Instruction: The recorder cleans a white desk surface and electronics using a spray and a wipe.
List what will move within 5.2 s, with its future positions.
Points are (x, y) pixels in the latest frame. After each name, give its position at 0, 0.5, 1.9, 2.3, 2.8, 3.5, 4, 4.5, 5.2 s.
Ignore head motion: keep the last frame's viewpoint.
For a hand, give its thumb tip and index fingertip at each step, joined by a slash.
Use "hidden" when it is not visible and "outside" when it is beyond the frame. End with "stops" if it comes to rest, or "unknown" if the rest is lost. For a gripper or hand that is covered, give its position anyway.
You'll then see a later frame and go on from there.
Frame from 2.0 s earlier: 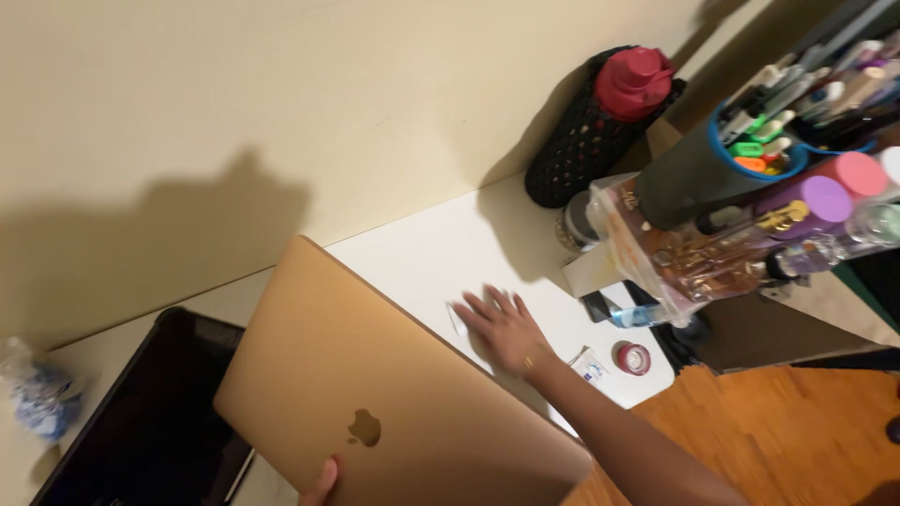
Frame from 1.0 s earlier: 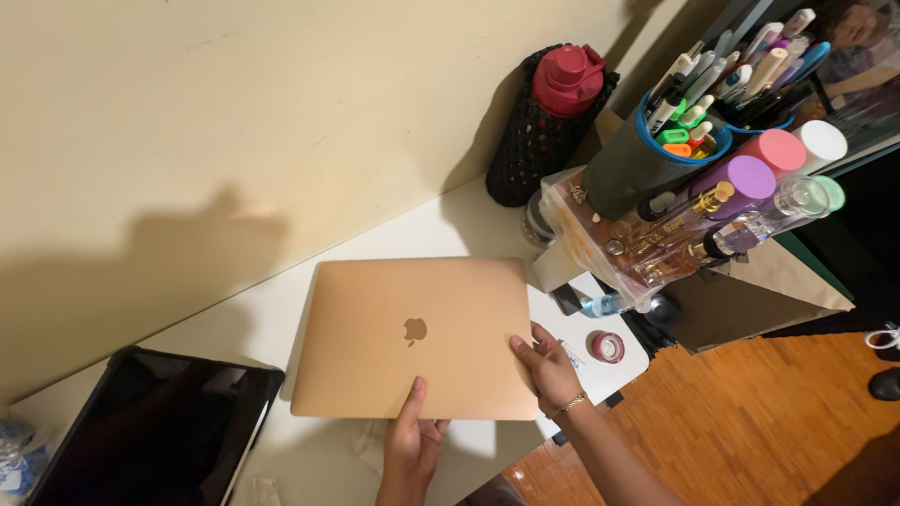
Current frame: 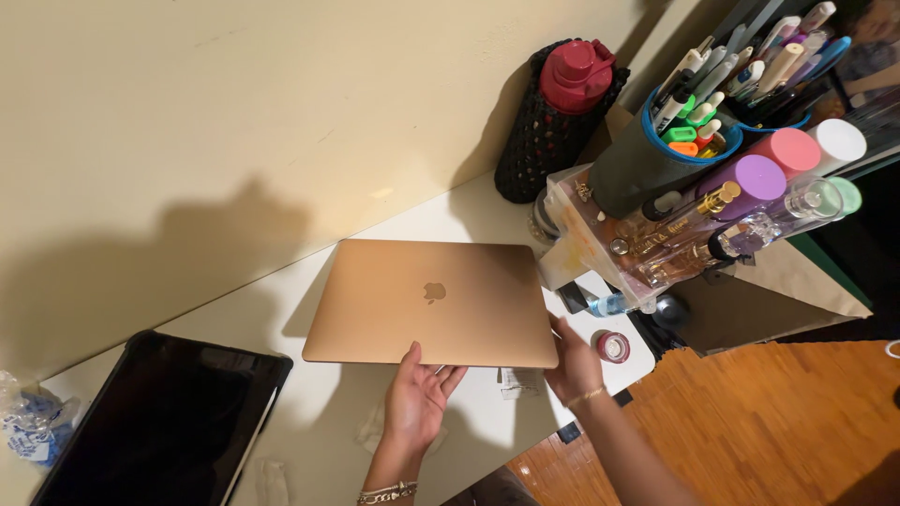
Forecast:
crumpled used wipe: (373, 429) (373, 429) (373, 429) (383, 421) (411, 442) (405, 463) stops
torn wipe wrapper: (517, 379) (491, 415) (508, 397) stops
left hand: (413, 345)/(440, 334) (427, 343)/(444, 335) (379, 392)/(366, 377) (396, 424)/(389, 416) (393, 448)/(401, 426) (378, 459)/(375, 444) (333, 349)/(334, 338) (342, 359)/(340, 356) (356, 379)/(341, 371)
right hand: (553, 323)/(530, 317) (511, 442)/(496, 404) (517, 405)/(506, 388) (414, 408)/(406, 379) (434, 409)/(430, 404) (462, 372)/(450, 367) (463, 353)/(455, 366) (457, 354)/(456, 371) (443, 252)/(442, 269)

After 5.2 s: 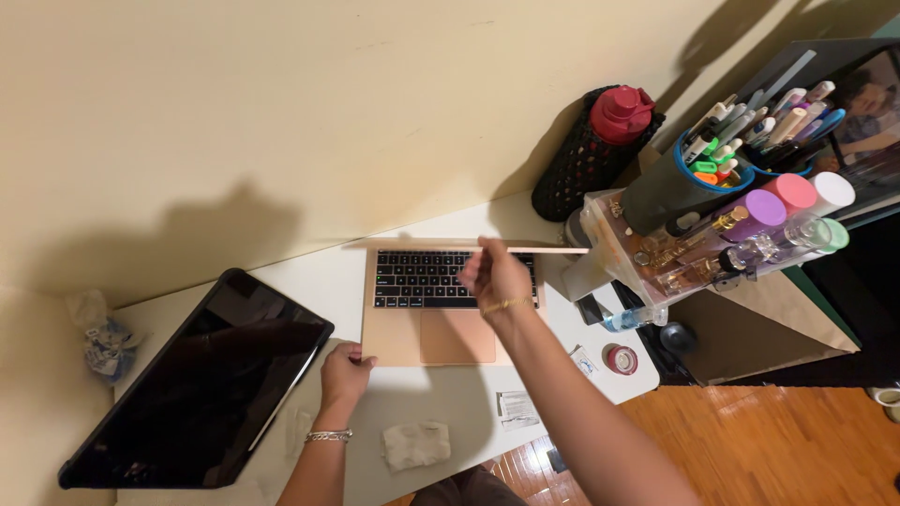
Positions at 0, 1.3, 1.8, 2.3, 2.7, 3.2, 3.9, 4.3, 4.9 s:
rose gold laptop: (447, 288) (444, 268) stops
crumpled used wipe: (416, 446) (416, 446) (416, 446) (416, 446) (416, 446) (416, 446) hidden hidden (390, 466)
black tablet keyboard: hidden hidden hidden hidden hidden outside (431, 462) (446, 383) (471, 349)
left hand: (373, 361)/(359, 351) (377, 435)/(385, 448) outside/(375, 492) (325, 468)/(311, 466) (318, 489)/(305, 484) outside outside (319, 434)/(315, 411) (369, 466)/(362, 459)
right hand: (484, 240)/(482, 254) outside (425, 469)/(424, 453) (440, 464)/(439, 453) (454, 458)/(454, 451) outside (513, 436)/(499, 422) (533, 382)/(519, 368) (549, 356)/(543, 345)

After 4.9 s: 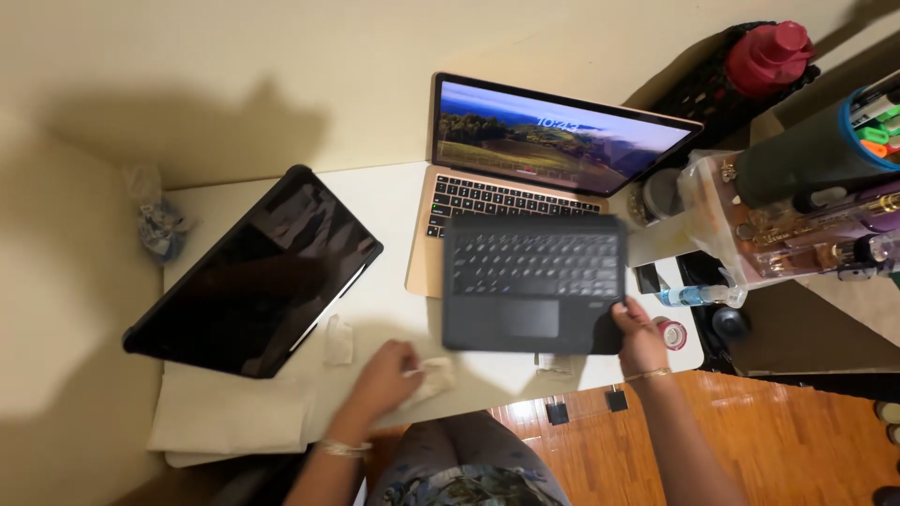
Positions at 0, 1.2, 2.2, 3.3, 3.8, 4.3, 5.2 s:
crumpled used wipe: (430, 377) (525, 318) (642, 408) (654, 389) (651, 377) (650, 349) (668, 335)
black tablet keyboard: (533, 282) (466, 303) stops
red tape roll: (672, 333) (672, 333) (672, 333) (672, 333) (658, 323) (644, 313) (641, 306)
left hand: (417, 371)/(411, 364) (525, 320)/(531, 313) (572, 361)/(582, 340) (666, 348)/(670, 336) (653, 339)/(668, 332) (666, 334)/(682, 317) (316, 411)/(282, 392)
right hand: (615, 305)/(608, 294) (572, 319)/(550, 307) (676, 420)/(677, 422) (684, 401)/(683, 396) (682, 394)/(687, 394) (688, 364)/(701, 370) (432, 361)/(429, 357)

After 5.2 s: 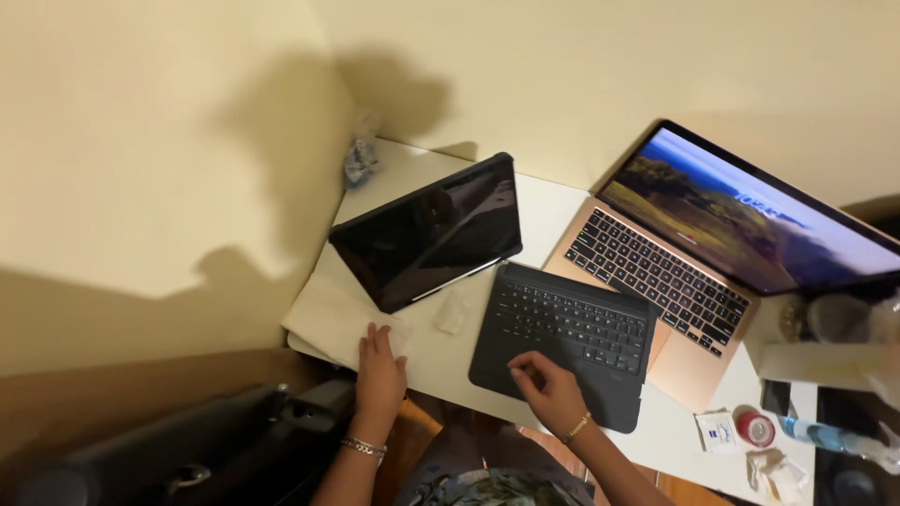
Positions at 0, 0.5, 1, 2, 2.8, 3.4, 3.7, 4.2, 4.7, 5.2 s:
white paper towel sheet: (342, 318) (345, 327) (375, 340) (416, 304) (590, 329) (716, 443) (707, 437) (704, 429) (702, 403) (721, 436)
folded white paper towels: (337, 325) (337, 325) (351, 346) (362, 351) (415, 366) hidden hidden hidden hidden hidden
small blue spray bottle: (830, 437) (830, 437) (830, 437) (830, 437) (830, 437) (830, 437) (830, 437) (876, 503) outside outside
left hand: (402, 359)/(387, 329) (392, 349)/(381, 339) (407, 361)/(397, 358) (406, 375)/(393, 362) (590, 329)/(601, 313) (755, 466)/(756, 364) (733, 482)/(772, 447) (774, 438)/(756, 415) (723, 396)/(738, 378) (745, 423)/(793, 411)
right hand: (515, 372)/(515, 367) (475, 356)/(475, 351) (420, 334)/(416, 348) (454, 325)/(453, 323) (662, 422)/(644, 416) (778, 488)/(769, 485) (781, 503)/(777, 492) (829, 485)/(898, 498) outside outside/(736, 487)

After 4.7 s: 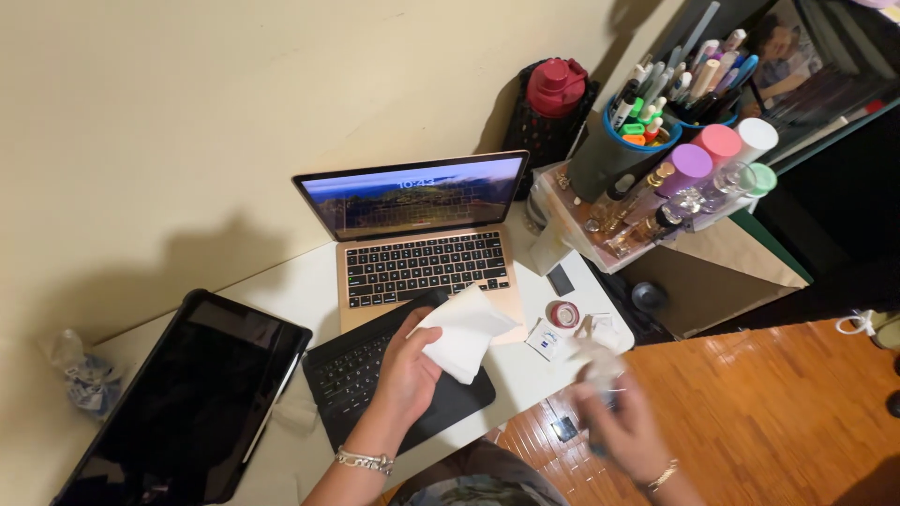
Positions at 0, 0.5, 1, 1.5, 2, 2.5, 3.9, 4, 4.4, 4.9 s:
white paper towel sheet: (464, 332) (476, 348) (470, 354) (468, 357) (469, 358) (481, 356) (478, 322) (478, 323) (480, 340) (468, 344)
small blue spray bottle: (600, 391) (520, 393) (514, 395) (509, 398) (554, 380) (567, 398) (570, 412) (572, 406) (584, 399) (568, 405)
left hand: (435, 332)/(439, 309) (440, 343)/(467, 304) (432, 348)/(457, 307) (429, 349)/(453, 308) (425, 361)/(441, 323) (446, 334)/(469, 325) (434, 319)/(479, 305) (436, 320)/(481, 306) (459, 341)/(479, 318) (429, 334)/(466, 316)
right hand: (577, 392)/(582, 348) (495, 396)/(501, 372) (493, 403)/(500, 373) (488, 407)/(493, 382) (539, 374)/(529, 369) (562, 359)/(531, 356) (555, 403)/(538, 386) (560, 400)/(546, 386) (568, 387)/(544, 367) (550, 407)/(531, 387)

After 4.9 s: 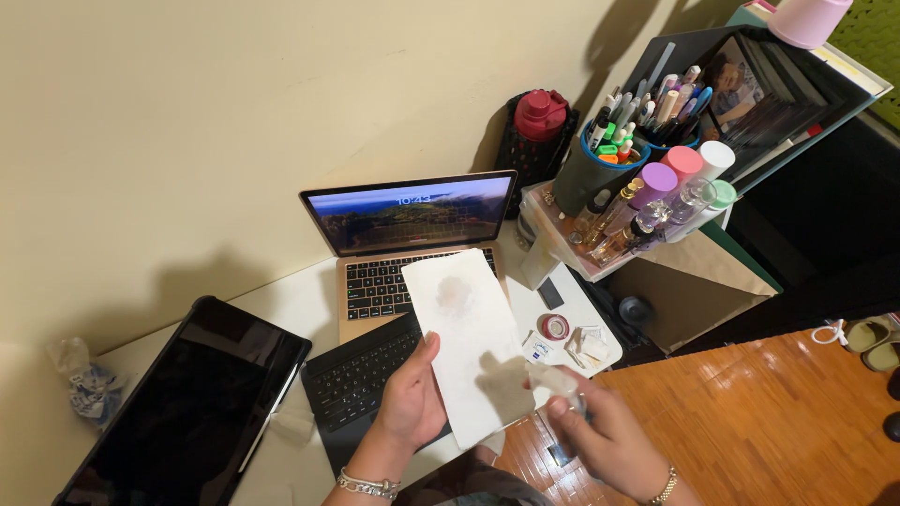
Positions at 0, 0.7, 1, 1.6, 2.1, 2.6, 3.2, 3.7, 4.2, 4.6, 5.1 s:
black tablet keyboard: (375, 391) (375, 391) (375, 391) (375, 391) (375, 391) (375, 391) (375, 391) (375, 391) (375, 391) (375, 391) (355, 370)
white paper towel sheet: (468, 344) (457, 357) (466, 351) (443, 353) (459, 360) (433, 384) (387, 350) (420, 348) (515, 413) (482, 434) (519, 396)
small blue spray bottle: (562, 401) (641, 380) (587, 398) (561, 399) (603, 393) (607, 313) (594, 300) stops
left hand: (430, 334)/(467, 318) (451, 364)/(471, 374) (442, 342)/(450, 319) (446, 343)/(421, 359) (421, 323)/(417, 338) (358, 343)/(431, 328) (346, 339)/(389, 319) (397, 334)/(428, 336) (456, 419)/(482, 418) (431, 420)/(442, 415) (355, 359)/(347, 337)
right hand: (546, 404)/(529, 387) (647, 346)/(598, 340) (589, 373)/(542, 370) (550, 399)/(527, 379) (598, 361)/(569, 357) (602, 314)/(614, 285) (585, 300)/(597, 286) (599, 356)/(606, 327) (518, 390)/(507, 373) (492, 415)/(490, 409) (519, 387)/(520, 388)

